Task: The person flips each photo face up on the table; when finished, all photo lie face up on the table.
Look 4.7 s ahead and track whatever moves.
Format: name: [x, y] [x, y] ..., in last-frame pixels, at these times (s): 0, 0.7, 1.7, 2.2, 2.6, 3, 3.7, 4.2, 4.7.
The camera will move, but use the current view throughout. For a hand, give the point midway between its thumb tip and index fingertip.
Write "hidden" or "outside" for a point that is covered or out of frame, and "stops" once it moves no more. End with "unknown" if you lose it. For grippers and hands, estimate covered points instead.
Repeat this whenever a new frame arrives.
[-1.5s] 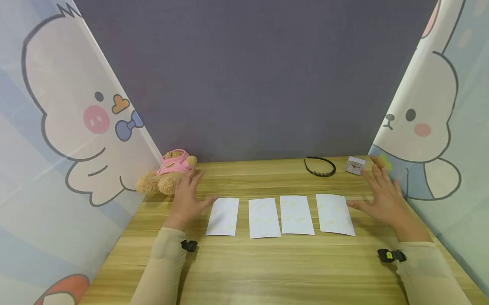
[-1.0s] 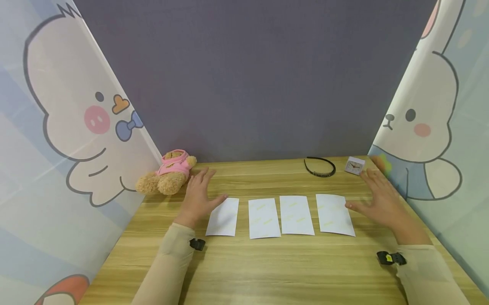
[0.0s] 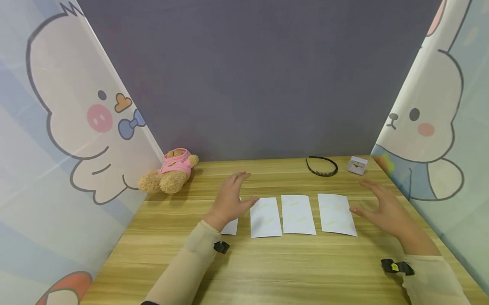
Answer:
left hand: [253, 188] [278, 194] [300, 205] [309, 210] [315, 215] [322, 221] [330, 231] stops
right hand: [361, 198] [360, 209] [361, 217] [362, 221] [360, 225] [355, 227] [351, 229] stops

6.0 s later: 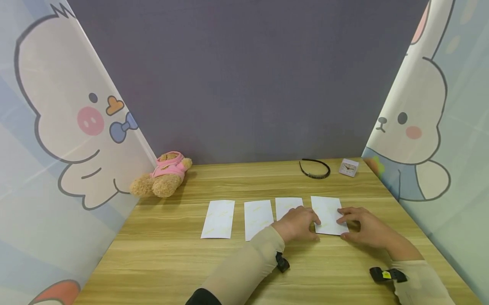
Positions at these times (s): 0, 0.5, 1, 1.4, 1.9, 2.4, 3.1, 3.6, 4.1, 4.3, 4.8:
white-backed photo of autumn forest: [329, 215] [329, 214] [329, 213] [328, 212] [327, 212] [326, 211] [326, 210] [329, 210] [332, 210] stops
left hand: [323, 238] [324, 237] [324, 235] [323, 233] [324, 231] [324, 227] [325, 222] [324, 217] [323, 211] [323, 208] [321, 202]
right hand: [343, 235] [343, 233] [343, 230] [344, 227] [346, 227] [346, 227] [344, 226] [347, 224] [349, 221] [351, 221] [356, 219]

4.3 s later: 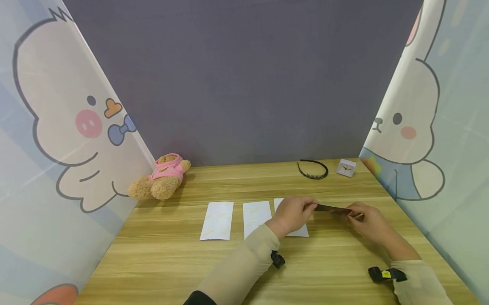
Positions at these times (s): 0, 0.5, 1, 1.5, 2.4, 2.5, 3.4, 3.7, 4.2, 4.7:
white-backed photo of autumn forest: [332, 208] [332, 207] [334, 203] [336, 200] [339, 192] [339, 191] [337, 190] [336, 190] [338, 195] [337, 204]
right hand: [349, 221] [354, 219] [353, 214] [353, 211] [355, 208] [355, 208] [354, 208] [354, 207] [363, 198] [361, 199]

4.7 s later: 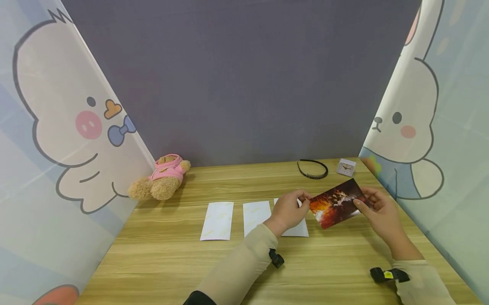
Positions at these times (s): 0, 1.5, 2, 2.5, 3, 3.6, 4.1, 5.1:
white-backed photo of autumn forest: [337, 203] [336, 198] [334, 197] [331, 201] [333, 196] [334, 191] [334, 190] [333, 199]
left hand: [314, 203] [314, 202] [313, 198] [313, 197] [317, 199] [321, 205] [320, 200] [324, 207]
right hand: [361, 199] [364, 206] [358, 209] [357, 208] [357, 210] [354, 212] [354, 209] [354, 206]

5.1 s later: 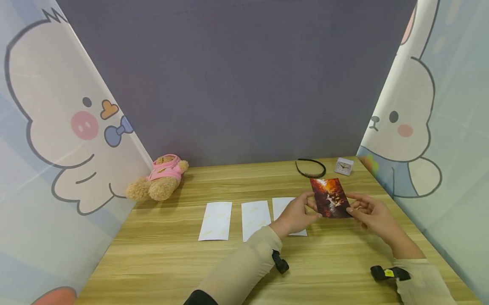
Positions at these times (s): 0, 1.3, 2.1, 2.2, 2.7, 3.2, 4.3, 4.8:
white-backed photo of autumn forest: [331, 198] [329, 214] [329, 215] [329, 216] [331, 208] stops
left hand: [322, 206] [323, 228] [322, 233] [322, 232] [323, 224] [313, 221] [289, 227] [289, 231]
right hand: [352, 205] [350, 222] [348, 226] [348, 226] [348, 222] [334, 218] [303, 225] [301, 231]

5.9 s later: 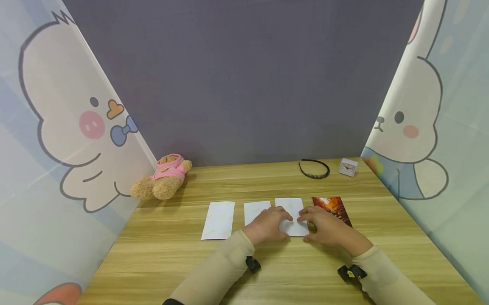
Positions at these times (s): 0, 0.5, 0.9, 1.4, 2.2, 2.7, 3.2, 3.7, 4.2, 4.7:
white-backed photo: [293, 216] [292, 216] [293, 216] [294, 216] [293, 211] [291, 210] [292, 208] [295, 208] [296, 205] [297, 204]
left hand: [292, 235] [292, 236] [291, 237] [291, 238] [291, 231] [291, 228] [293, 224] [293, 217] [293, 212] [292, 207]
right hand: [302, 236] [302, 235] [302, 235] [302, 235] [303, 230] [302, 232] [305, 228] [305, 223] [305, 220] [311, 220]

